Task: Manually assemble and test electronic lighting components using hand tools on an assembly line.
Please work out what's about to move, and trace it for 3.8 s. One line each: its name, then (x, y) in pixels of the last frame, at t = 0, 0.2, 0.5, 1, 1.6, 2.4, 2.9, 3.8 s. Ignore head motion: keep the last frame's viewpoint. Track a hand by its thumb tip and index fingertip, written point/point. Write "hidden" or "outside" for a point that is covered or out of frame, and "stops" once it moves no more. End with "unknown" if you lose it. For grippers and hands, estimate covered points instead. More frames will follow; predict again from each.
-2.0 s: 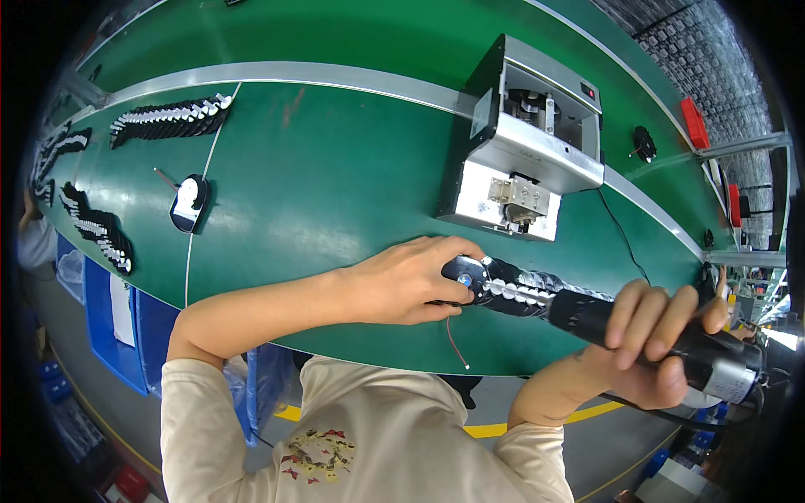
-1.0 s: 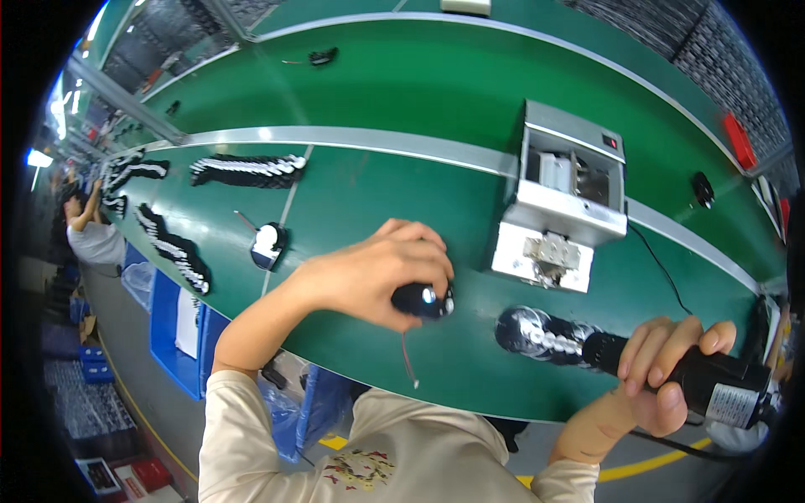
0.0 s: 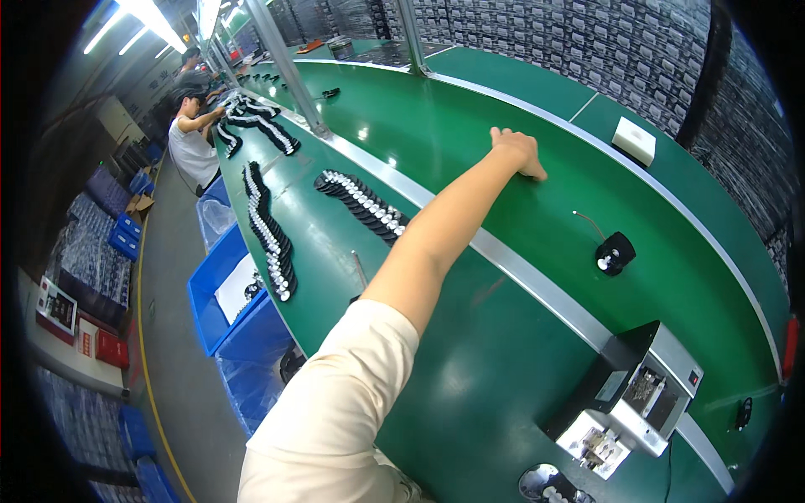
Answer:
black electric screwdriver: (581, 498) outside outside outside outside outside outside outside
black lamp housing with red wire: (545, 218) (549, 224) (477, 418) (485, 417) (545, 495) (550, 492) (534, 484) (526, 475)
left hand: (536, 178)/(522, 158) (531, 242)/(533, 216) (450, 379)/(499, 381) (462, 399)/(467, 376) (509, 480)/(526, 489) (515, 489)/(530, 493) (502, 487)/(517, 489) (501, 488)/(518, 493)
right hand: outside outside outside outside outside outside outside/(701, 478) outside

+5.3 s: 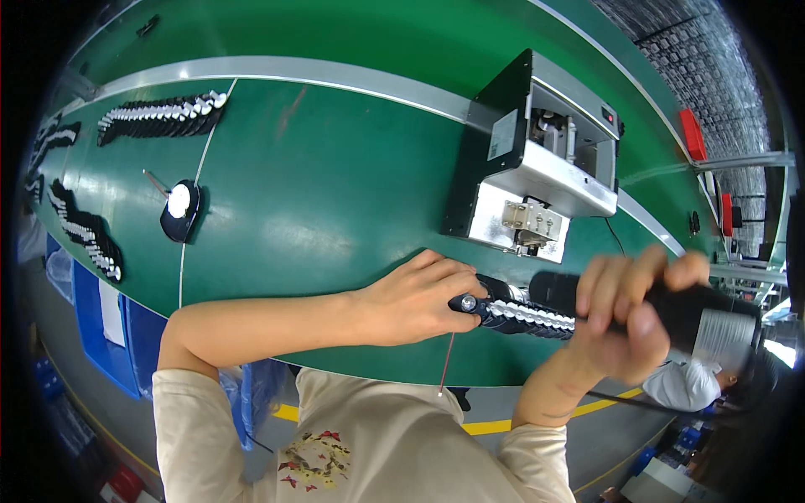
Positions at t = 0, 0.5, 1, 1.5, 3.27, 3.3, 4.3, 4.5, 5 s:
black electric screwdriver: (644, 312) (589, 364) (583, 375) (660, 356) (658, 361) (658, 362) (663, 354) (673, 337) (669, 239)
black lamp housing with red wire: (467, 302) (466, 301) (469, 300) (466, 301) (551, 56) stops
black lamp housing with red wire: (181, 210) (181, 210) (181, 210) (181, 210) (297, 234) (298, 231) (469, 301) stops
left hand: (456, 325)/(470, 322) (455, 329)/(471, 322) (447, 330)/(469, 323) (445, 329)/(467, 320) (282, 239)/(276, 205) (288, 254)/(278, 223) (454, 324)/(474, 322) (466, 328)/(471, 322) (450, 330)/(469, 325)
right hand: (639, 314)/(676, 261) (557, 372)/(603, 341) (540, 375)/(581, 344) (659, 369)/(705, 321) (636, 369)/(668, 330) (636, 371)/(668, 331) (630, 374)/(679, 331) (663, 366)/(706, 308) (649, 224)/(675, 161)

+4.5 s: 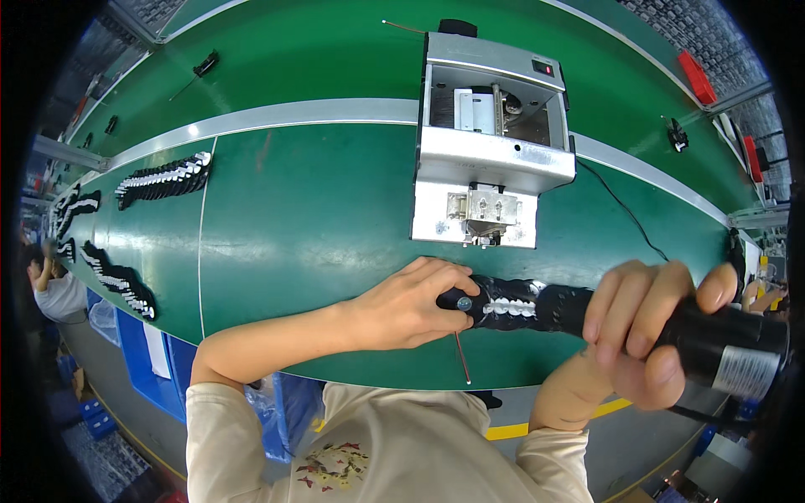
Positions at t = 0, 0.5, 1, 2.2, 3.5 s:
black electric screwdriver: (663, 329) (620, 191) (589, 326) (608, 221) (550, 375)
left hand: (456, 331)/(459, 325) (441, 335)/(457, 328) (445, 335)/(458, 328) (444, 332)/(460, 328) (441, 338)/(459, 326)
right hand: (649, 373)/(712, 281) (585, 178)/(602, 81) (555, 343)/(629, 282) (595, 210)/(626, 107) (509, 397)/(569, 356)

